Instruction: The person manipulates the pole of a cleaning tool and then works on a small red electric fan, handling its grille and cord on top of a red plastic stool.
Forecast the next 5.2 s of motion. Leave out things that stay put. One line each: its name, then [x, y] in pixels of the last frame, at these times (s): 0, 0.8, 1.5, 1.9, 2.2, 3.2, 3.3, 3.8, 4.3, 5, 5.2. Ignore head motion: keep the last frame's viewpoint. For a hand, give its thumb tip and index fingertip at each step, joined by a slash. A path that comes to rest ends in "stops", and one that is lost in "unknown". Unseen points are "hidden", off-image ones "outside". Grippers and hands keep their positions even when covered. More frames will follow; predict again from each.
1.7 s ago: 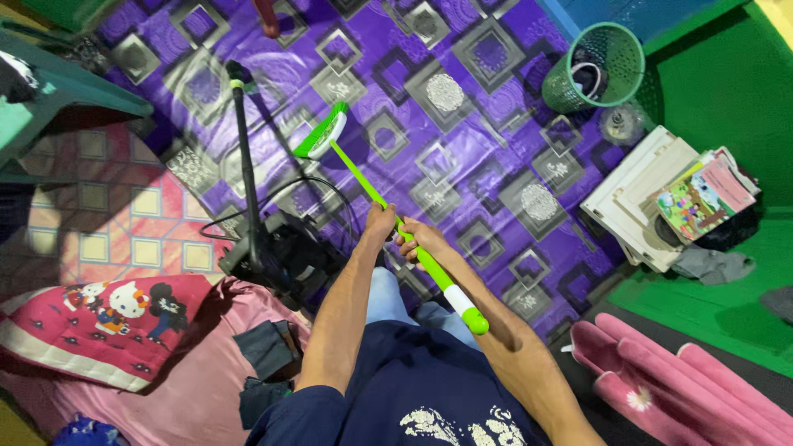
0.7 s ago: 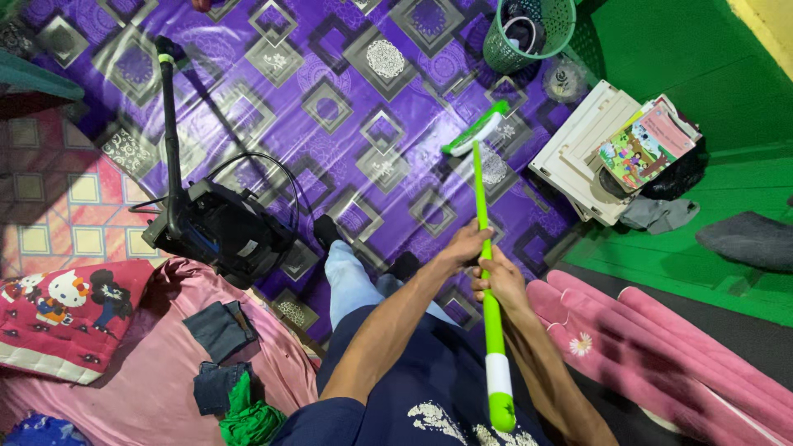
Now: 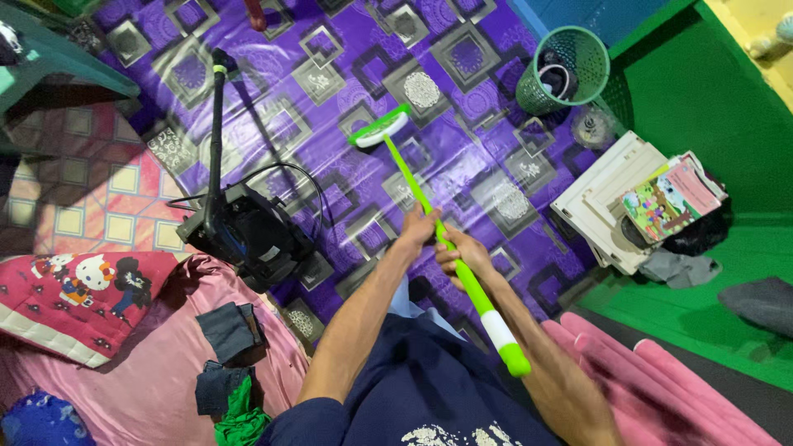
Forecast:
green and white broom: [418, 193] [395, 165] [510, 223] [567, 249] [532, 228] [389, 151] [384, 140] [371, 86] [392, 30] outside outside
left hand: [438, 210]/[425, 204] [410, 181]/[404, 184] [519, 245]/[511, 247] [578, 273]/[566, 261] [547, 245]/[539, 238] [411, 162]/[411, 166] [405, 154]/[406, 160] [390, 97]/[391, 105] [385, 9]/[388, 23] outside outside
right hand: [445, 234]/[439, 229] [418, 196]/[414, 192] [529, 271]/[525, 263] [579, 301]/[575, 292] [559, 289]/[555, 278] [406, 200]/[403, 193] [401, 187]/[398, 180] [387, 108]/[387, 108] outside/[376, 5] outside outside

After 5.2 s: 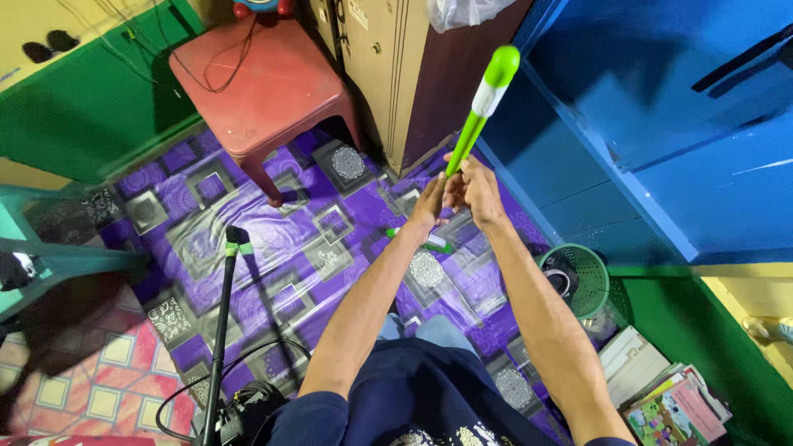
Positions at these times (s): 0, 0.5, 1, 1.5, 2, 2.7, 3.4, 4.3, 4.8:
green and white broom: [460, 154] [471, 108] [467, 78] [467, 93] [456, 102] stops
left hand: [441, 175]/[450, 177] [465, 133]/[471, 142] [460, 109]/[464, 102] [454, 113]/[448, 106] [433, 131]/[431, 132] [349, 166]/[352, 167] [256, 150]/[262, 152] [226, 86]/[235, 93] [196, 47]/[205, 54]
right hand: [470, 160]/[447, 161] [481, 94]/[464, 107] [473, 76]/[469, 77] [463, 99]/[470, 84] [467, 114]/[478, 97] [398, 163]/[405, 157] [307, 142]/[316, 136] [281, 65]/[290, 60] [262, 39]/[272, 37]

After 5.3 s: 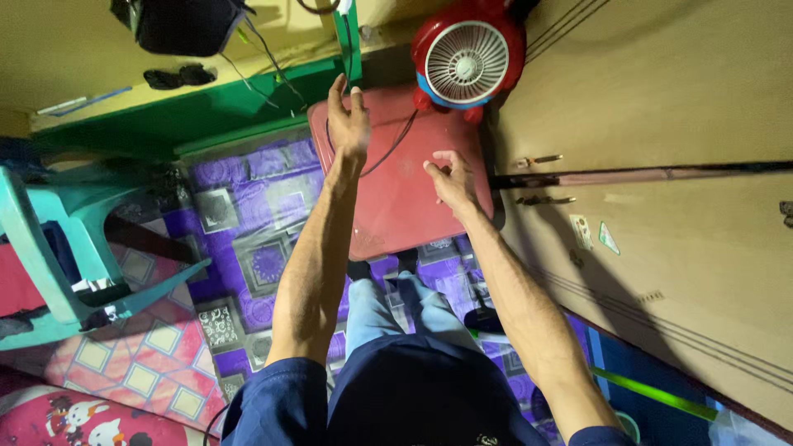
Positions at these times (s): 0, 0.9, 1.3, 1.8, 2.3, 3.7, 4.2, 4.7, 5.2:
small red electric fan with cord: [467, 63] [467, 63] [467, 63] [467, 63] [447, 86] [409, 192] [394, 205] [399, 235] [375, 272]
left hand: [357, 95]/[343, 80] [397, 122]/[401, 123] [391, 138]/[394, 142] [397, 138]/[397, 141] [395, 127]/[398, 131] [380, 214]/[385, 208] [379, 238]/[383, 237] [382, 280]/[360, 280] [360, 332]/[334, 317]
right hand: [426, 166]/[434, 157] [430, 162]/[439, 154] [443, 157]/[454, 151] [465, 117]/[481, 112] [461, 71]/[501, 37] [411, 199]/[435, 175] [390, 237]/[406, 220] [383, 273]/[391, 274] [350, 362]/[367, 347]

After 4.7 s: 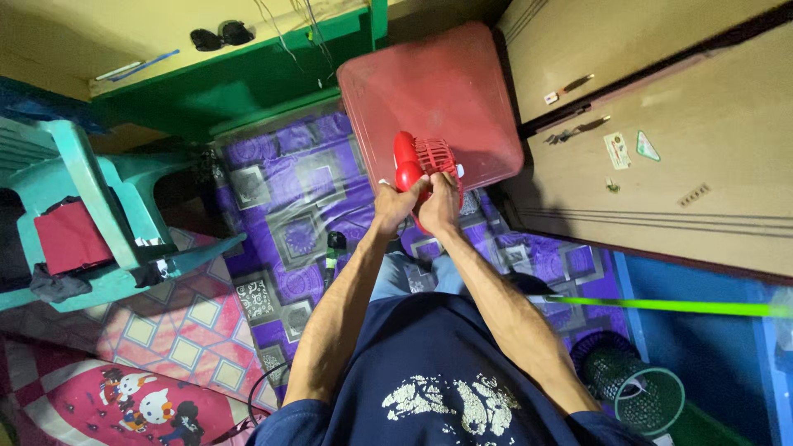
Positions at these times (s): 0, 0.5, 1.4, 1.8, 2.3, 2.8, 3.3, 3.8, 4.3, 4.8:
small red electric fan with cord: [424, 170] [412, 244] [442, 422] outside [343, 429] [312, 401] [317, 421] outside outside outside
left hand: [425, 180]/[400, 193] [409, 231]/[380, 229] [449, 374]/[410, 331] [428, 388]/[389, 353] [351, 376]/[320, 369] [320, 350]/[293, 350] [330, 363]/[291, 349] [356, 390]/[315, 348] [337, 416]/[321, 380] [277, 391]/[256, 372]
right hand: [421, 185]/[429, 183] [402, 263]/[416, 246] [400, 320]/[403, 300] [389, 293]/[386, 268] [434, 250]/[447, 220] [408, 336]/[415, 332] [368, 342]/[371, 334] [315, 370]/[314, 345] [371, 314]/[351, 307] [430, 310]/[431, 303]

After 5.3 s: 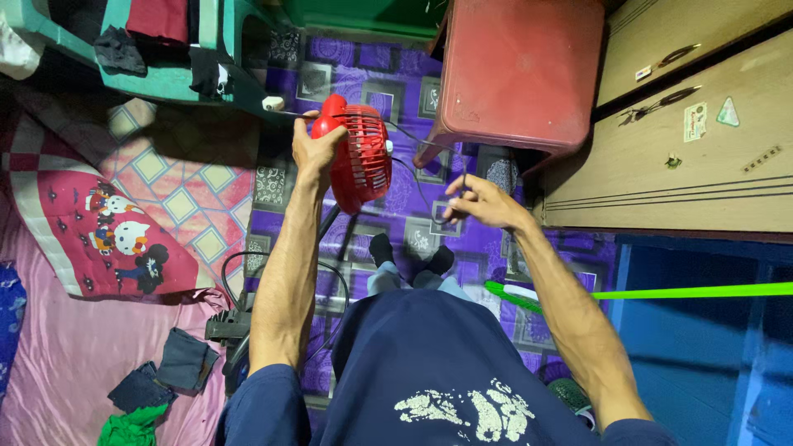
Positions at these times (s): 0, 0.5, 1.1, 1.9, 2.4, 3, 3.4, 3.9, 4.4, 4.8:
small red electric fan with cord: [357, 154] [383, 167] [404, 159] [409, 171] [419, 151] [408, 130] [408, 138] [404, 167] [402, 181] [421, 253]
left hand: [344, 132]/[318, 116] [371, 152]/[343, 140] [397, 153]/[380, 142] [395, 149]/[390, 156] [393, 125]/[393, 136] [380, 99]/[380, 115] [381, 105]/[377, 127] [391, 138]/[387, 148] [409, 200]/[394, 171] [420, 276]/[420, 235]
right hand: [454, 200]/[449, 195] [408, 171]/[398, 175] [415, 177]/[408, 160] [422, 183]/[422, 171] [445, 210]/[450, 204] [379, 192]/[389, 172] [400, 197]/[405, 197] [447, 222]/[450, 226] [490, 220]/[496, 224] [482, 233]/[484, 220]

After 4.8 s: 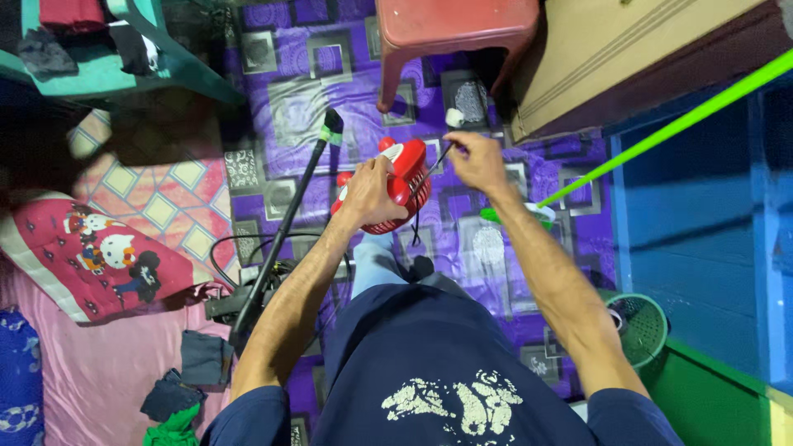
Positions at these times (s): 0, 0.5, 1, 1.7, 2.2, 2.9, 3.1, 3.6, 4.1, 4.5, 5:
small red electric fan with cord: [394, 186] [431, 278] [443, 328] [502, 427] outside outside outside [600, 406] [577, 371] [562, 359] [565, 358]
left hand: [400, 209]/[388, 168] [433, 292]/[421, 247] [441, 347]/[441, 300] outside/[510, 409] outside outside outside [576, 416]/[582, 391] [566, 378]/[565, 358] [565, 385]/[565, 358] [563, 392]/[565, 366]
right hand: [450, 148]/[448, 135] [434, 303]/[426, 257] [442, 342]/[449, 319] [492, 443]/[515, 417] outside outside outside [599, 417]/[617, 404] [578, 382]/[596, 373] [561, 373]/[578, 363] [569, 381]/[594, 370]

